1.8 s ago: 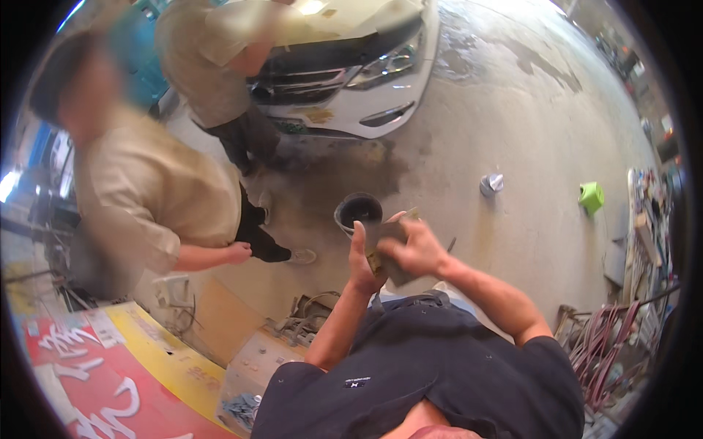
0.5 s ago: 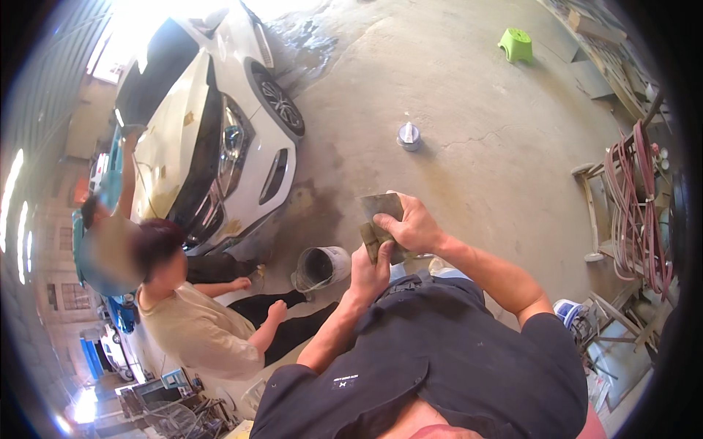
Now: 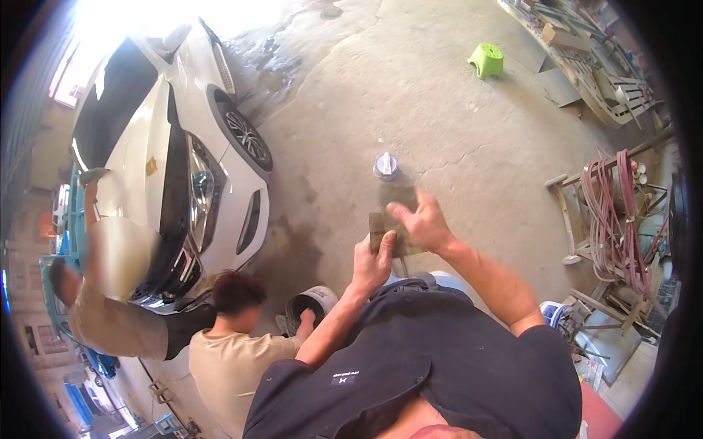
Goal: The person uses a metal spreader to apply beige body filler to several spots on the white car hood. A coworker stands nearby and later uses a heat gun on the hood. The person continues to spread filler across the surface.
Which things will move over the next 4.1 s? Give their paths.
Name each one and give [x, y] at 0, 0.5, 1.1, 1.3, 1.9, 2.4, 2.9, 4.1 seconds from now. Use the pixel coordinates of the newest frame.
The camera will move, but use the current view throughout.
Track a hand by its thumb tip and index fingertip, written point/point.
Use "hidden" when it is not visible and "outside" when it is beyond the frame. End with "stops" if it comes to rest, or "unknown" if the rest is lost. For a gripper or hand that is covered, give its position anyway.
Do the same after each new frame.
metal filler spreader: [383, 234] [400, 216] [435, 116] [450, 111] [481, 101] [469, 54] [467, 86] [458, 216]
metal filler spreader: [401, 211] [393, 182] [474, 145] [472, 114] [513, 98] [487, 86] [472, 73] [444, 177]
left hand: [394, 236]/[394, 238] [401, 203]/[404, 206] [426, 110]/[430, 117] [454, 122]/[450, 121] [482, 111]/[483, 93] [467, 69]/[470, 51] [469, 98]/[466, 87] [475, 227]/[471, 226]
right hand: [392, 209]/[389, 201] [391, 182]/[387, 178] [476, 133]/[468, 134] [483, 116]/[478, 105] [512, 89]/[503, 84] [487, 74]/[486, 79] [481, 72]/[476, 67] [447, 175]/[444, 177]

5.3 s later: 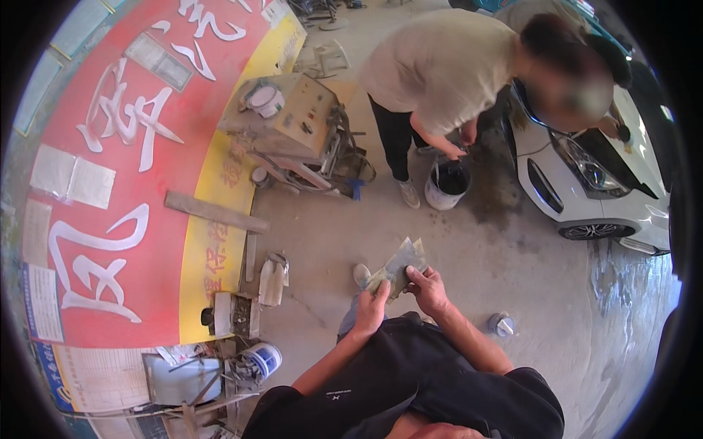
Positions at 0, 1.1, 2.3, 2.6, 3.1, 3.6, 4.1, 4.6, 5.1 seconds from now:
metal filler spreader: [383, 279] [282, 163] [247, 149] [256, 142] [287, 137] [292, 127] [278, 129] [271, 134] [298, 125]
metal filler spreader: [409, 262] [277, 173] [274, 134] [279, 137] [294, 129] [312, 121] hidden hidden hidden
left hand: [386, 282]/[394, 281] [279, 180]/[281, 174] [235, 152]/[246, 150] [247, 146]/[258, 140] [276, 147]/[287, 138] [283, 132]/[297, 123] [270, 136]/[286, 129] [261, 138]/[276, 126] [280, 130]/[294, 125]
right hand: [412, 268]/[406, 268] [294, 170]/[287, 165] [276, 124]/[278, 126] [279, 127]/[282, 129] [290, 129]/[286, 116] [316, 121]/[321, 116] [272, 132]/[273, 118] [295, 133]/[299, 121] [280, 132]/[281, 120]

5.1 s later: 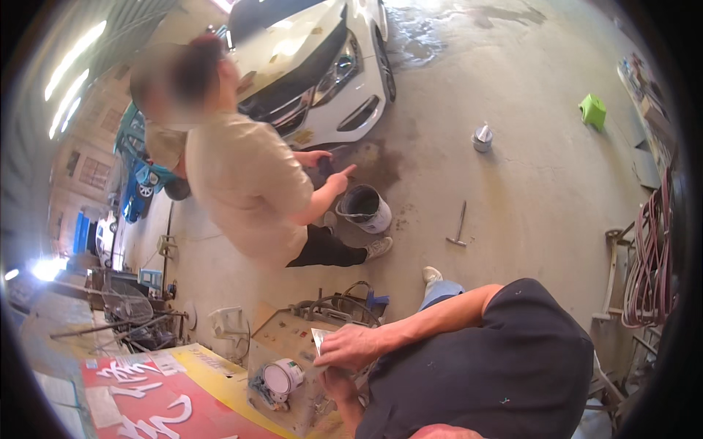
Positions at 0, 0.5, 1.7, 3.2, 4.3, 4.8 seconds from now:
metal filler spreader: [322, 345] [326, 334] [336, 353] [485, 149] [445, 97] [443, 105]
metal filler spreader: hidden [332, 299] [329, 325] [485, 149] [445, 97] [443, 105]
left hand: [328, 363]/[321, 350] [329, 346]/[314, 324] [335, 364]/[325, 352] [360, 116]/[357, 113] [267, 84]/[256, 86] [266, 76]/[258, 72]
right hand: [335, 358]/[321, 356] [334, 310]/[324, 302] [336, 327]/[328, 323] [483, 152]/[487, 148] [444, 93]/[449, 92] [440, 106]/[447, 106]

